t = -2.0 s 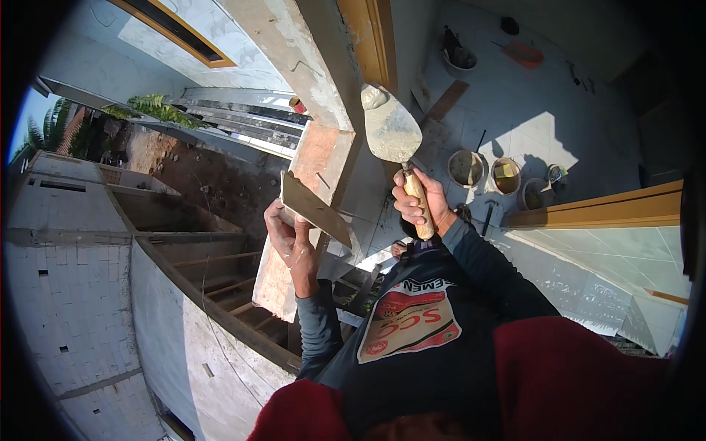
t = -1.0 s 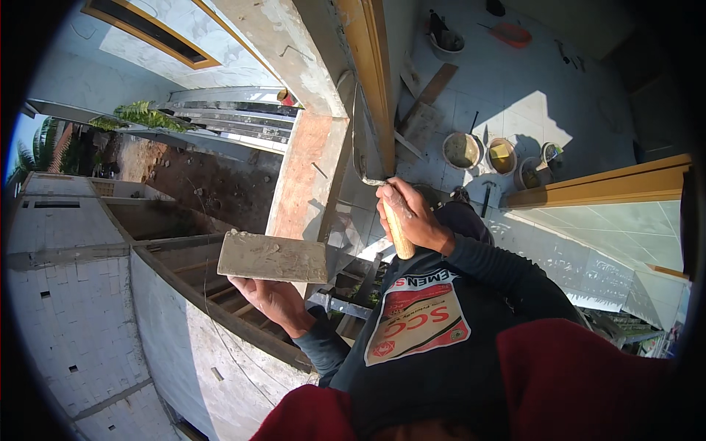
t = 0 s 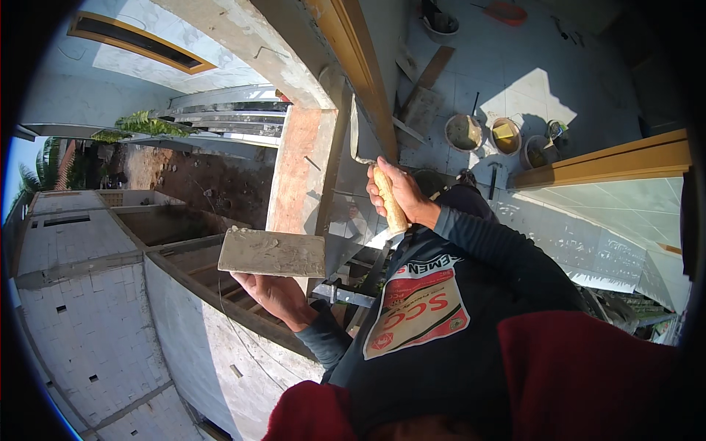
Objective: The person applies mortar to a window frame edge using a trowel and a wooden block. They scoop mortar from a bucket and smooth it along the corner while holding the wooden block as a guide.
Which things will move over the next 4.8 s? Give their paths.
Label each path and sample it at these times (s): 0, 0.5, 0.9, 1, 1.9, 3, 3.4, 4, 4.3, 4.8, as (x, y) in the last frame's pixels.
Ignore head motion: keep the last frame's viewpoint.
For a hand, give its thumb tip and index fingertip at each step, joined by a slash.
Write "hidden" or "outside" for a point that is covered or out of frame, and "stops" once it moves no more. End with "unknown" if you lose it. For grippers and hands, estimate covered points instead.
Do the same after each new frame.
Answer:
steel trowel with wooden handle: (362, 160) (332, 136) (330, 137) (332, 144) (405, 164) (396, 144) (389, 127) (391, 102) (407, 21) outside
rectangular wooden float block: (271, 252) (274, 257) (277, 246) (279, 242) hidden hidden hidden (295, 159) (314, 185) (304, 206)
left hand: (260, 262)/(233, 251) (261, 265)/(235, 254) (263, 249)/(240, 238) (269, 228)/(248, 218) (401, 114)/(394, 89) (394, 92)/(394, 73) (386, 88)/(390, 71) (313, 124)/(323, 102) (292, 189)/(296, 163) (282, 216)/(285, 187)
right hand: (381, 156)/(371, 177) (347, 131)/(336, 156) (365, 130)/(346, 171) (370, 135)/(354, 180) (434, 151)/(422, 196) (423, 130)/(396, 162) (420, 113)/(391, 151) (442, 104)/(406, 139) (476, 33)/(418, 55) outside

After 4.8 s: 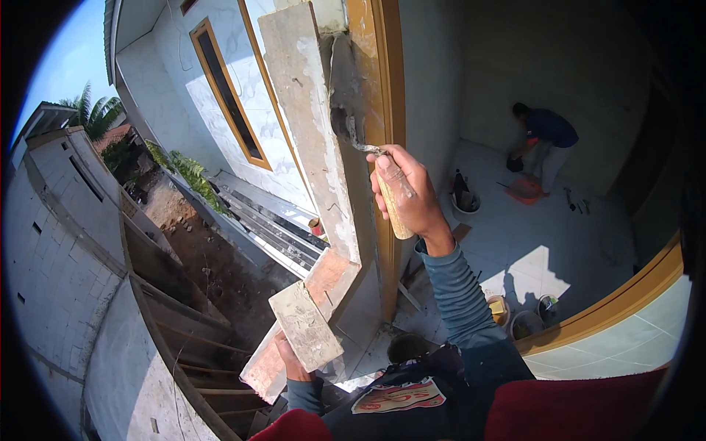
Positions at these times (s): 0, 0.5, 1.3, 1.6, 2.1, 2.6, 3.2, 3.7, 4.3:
steel trowel with wooden handle: (356, 141) (332, 186) (347, 151) (373, 155) (362, 184) (355, 175) (362, 142) (369, 138) (391, 135)
right hand: (380, 158)/(369, 165) (361, 201)/(349, 211) (372, 165)/(363, 179) (405, 163)/(389, 179) (396, 186)/(380, 200) (387, 180)/(375, 195) (390, 145)/(380, 164) (398, 143)/(386, 160) (432, 137)/(405, 158)

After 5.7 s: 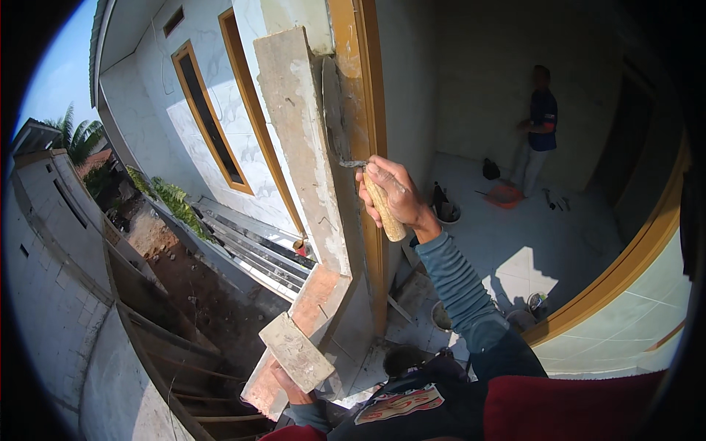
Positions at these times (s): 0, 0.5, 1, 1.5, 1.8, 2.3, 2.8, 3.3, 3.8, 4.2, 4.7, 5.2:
steel trowel with wooden handle: (344, 162) (349, 159) (353, 189) (352, 205) (360, 224) (352, 227) (345, 244) (345, 262) (350, 262) (341, 296) (339, 183) (343, 217)
rectangular wooden float block: (296, 352) (298, 353) (296, 353) (294, 356) (291, 357) (290, 357) (284, 361) (285, 362) (284, 364) (284, 362) (289, 358) (285, 362)
left hand: (277, 352)/(285, 334) (280, 354)/(287, 337) (278, 356)/(285, 338) (276, 357)/(284, 339) (274, 357)/(281, 339) (273, 356)/(282, 336) (269, 362)/(277, 340) stops
right hand: (372, 163)/(362, 183) (375, 160)/(366, 177) (378, 187)/(367, 203) (374, 208)/(366, 223) (379, 231)/(370, 242) (372, 236)/(366, 248) (360, 252)/(363, 262) (358, 268)/(361, 277) (361, 269)/(365, 275) (354, 304)/(353, 313) (363, 204)/(354, 200) (358, 229)/(354, 234)

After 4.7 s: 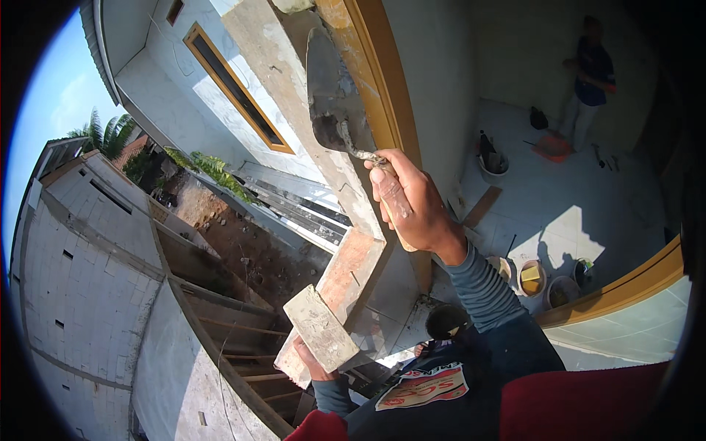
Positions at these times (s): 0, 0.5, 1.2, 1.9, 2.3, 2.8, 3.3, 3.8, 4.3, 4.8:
steel trowel with wooden handle: (351, 149) (365, 183) (370, 271) (392, 277) (374, 255) (381, 275) (381, 272) (347, 249) (368, 212) (343, 108)
right hand: (378, 172)/(372, 166) (382, 196)/(380, 200) (379, 281)/(377, 290) (403, 278)/(395, 291) (385, 255)/(372, 270) (402, 277)/(387, 294) (392, 272)/(382, 287) (358, 255)/(352, 273) (391, 222)/(378, 230) (372, 113)/(369, 134)

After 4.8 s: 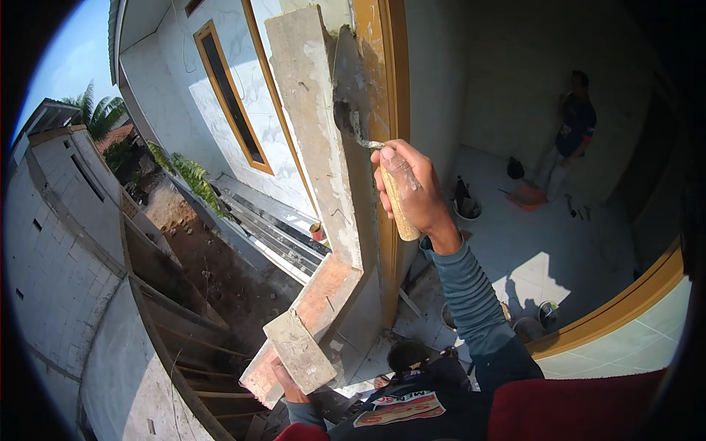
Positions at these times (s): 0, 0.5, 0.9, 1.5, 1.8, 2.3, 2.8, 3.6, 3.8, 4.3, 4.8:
steel trowel with wooden handle: (360, 139) (399, 138) (438, 66) (439, 44) (451, 32) (438, 11) (445, 1) (440, 93) (413, 130) (356, 158) (367, 148)
right hand: (387, 149)/(377, 167) (414, 172)/(412, 171) (460, 75)/(476, 100) (462, 54)/(500, 77) (481, 59)/(507, 65) (476, 42)/(515, 43) (493, 36)/(528, 36) (444, 135)/(459, 135) (421, 156)/(421, 162) (382, 165)/(362, 181) (401, 155)/(380, 175)

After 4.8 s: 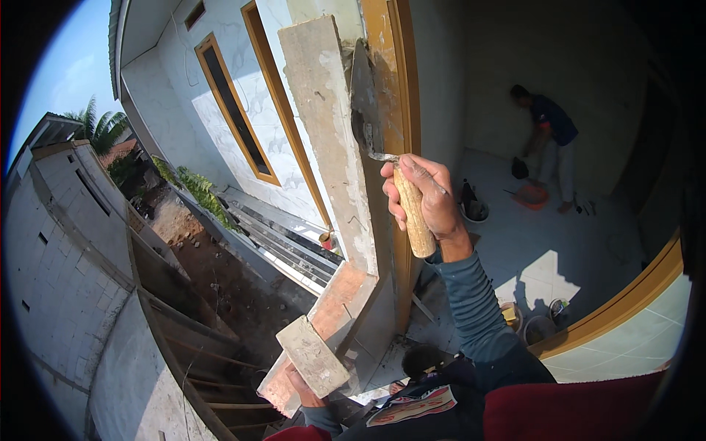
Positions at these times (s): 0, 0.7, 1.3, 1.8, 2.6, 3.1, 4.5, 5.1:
steel trowel with wooden handle: (373, 153) (366, 171) (366, 205) (399, 141) (372, 213) (375, 187) (352, 260) (382, 260)
rectangular wooden float block: (312, 356) (309, 358) (312, 357) (316, 357) (311, 360) (311, 361) (307, 362) (301, 322)
left hand: (295, 357)/(304, 341) (293, 359)/(302, 342) (294, 360)/(304, 341) (298, 358)/(306, 342) (295, 361)/(304, 341) (294, 361)/(304, 343) (286, 363)/(297, 343) (282, 322)/(271, 297)
right hand: (405, 159)/(386, 180) (394, 177)/(380, 197) (401, 206)/(384, 223) (433, 134)/(413, 157) (399, 215)/(386, 232) (398, 190)/(388, 205) (377, 261)/(370, 277) (409, 263)/(400, 281)

